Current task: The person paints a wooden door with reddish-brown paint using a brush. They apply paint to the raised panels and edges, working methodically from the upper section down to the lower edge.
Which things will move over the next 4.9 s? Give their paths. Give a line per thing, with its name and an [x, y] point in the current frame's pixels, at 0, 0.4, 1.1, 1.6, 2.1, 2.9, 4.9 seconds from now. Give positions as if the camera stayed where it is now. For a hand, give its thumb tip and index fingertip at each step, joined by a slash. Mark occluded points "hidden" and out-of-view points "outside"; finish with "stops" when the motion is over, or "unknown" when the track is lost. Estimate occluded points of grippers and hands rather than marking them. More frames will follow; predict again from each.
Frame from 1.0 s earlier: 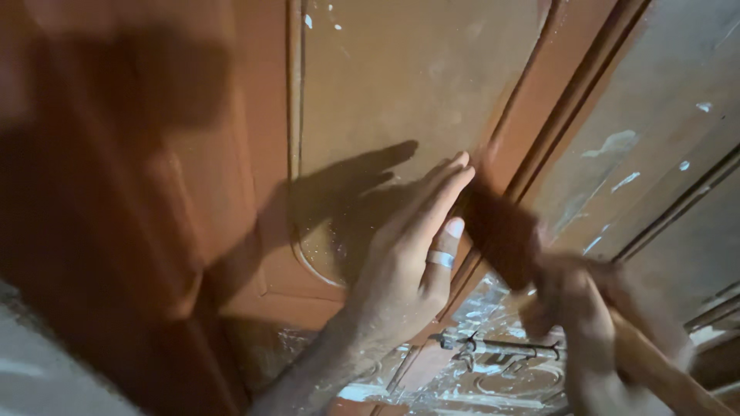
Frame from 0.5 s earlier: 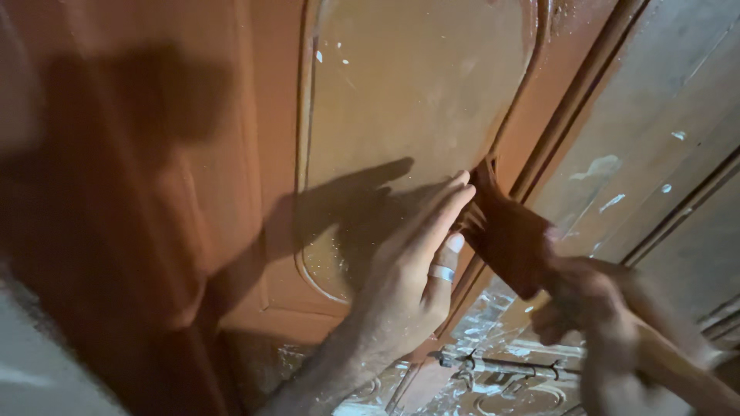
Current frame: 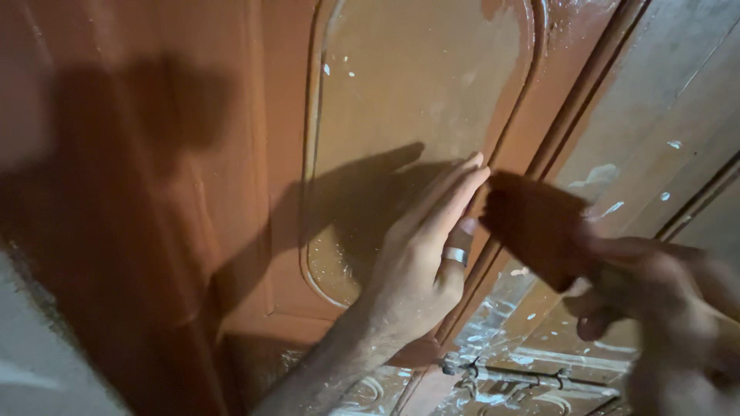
paint brush with wooden handle: [584, 254] [580, 198] [672, 153] [597, 198] [554, 256] [491, 348] hidden
left hand: [465, 220]/[482, 164] [477, 212]/[491, 156] [480, 209]/[491, 158] [449, 233]/[460, 186] [436, 258]/[439, 213] [407, 293]/[407, 255] [337, 332]/[336, 299]
right hand: [646, 249]/[600, 243] [649, 226]/[598, 210] [719, 233]/[660, 196] [648, 253]/[608, 233] [607, 335]/[582, 304] [531, 379]/[508, 356] unknown

